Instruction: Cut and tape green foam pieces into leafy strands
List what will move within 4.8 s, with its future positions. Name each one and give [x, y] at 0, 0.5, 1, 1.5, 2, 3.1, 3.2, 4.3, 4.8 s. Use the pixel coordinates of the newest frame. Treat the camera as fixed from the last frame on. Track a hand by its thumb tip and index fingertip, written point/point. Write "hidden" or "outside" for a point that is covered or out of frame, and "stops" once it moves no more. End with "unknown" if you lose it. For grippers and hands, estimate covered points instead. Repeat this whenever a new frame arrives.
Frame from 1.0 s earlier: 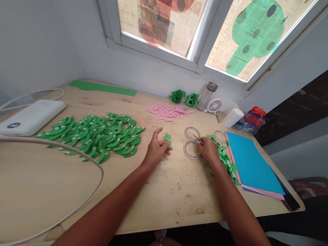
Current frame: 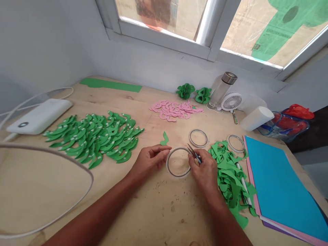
thin white tape roll: [179, 162] [173, 154] [170, 146] [172, 147] [173, 150] [173, 164] [173, 164] [166, 157] [168, 159]
small black thread snips: [195, 154] [197, 153] [199, 151] [194, 159] [191, 169] [195, 174] [197, 171] [184, 165] [184, 160]
left hand: [169, 153]/[172, 150] [168, 152]/[169, 147] [161, 147]/[163, 141] [163, 149]/[165, 143] [166, 151]/[167, 144] [179, 168]/[183, 160] [178, 168]/[182, 162] [170, 159]/[173, 155] [171, 161]/[175, 157]
right hand: [191, 156]/[190, 156] [187, 153]/[188, 151] [186, 156]/[185, 152] [180, 162]/[182, 161] [184, 165]/[183, 168] [184, 168]/[185, 173] [186, 166]/[187, 171] [185, 159]/[176, 166] [184, 160]/[177, 166]

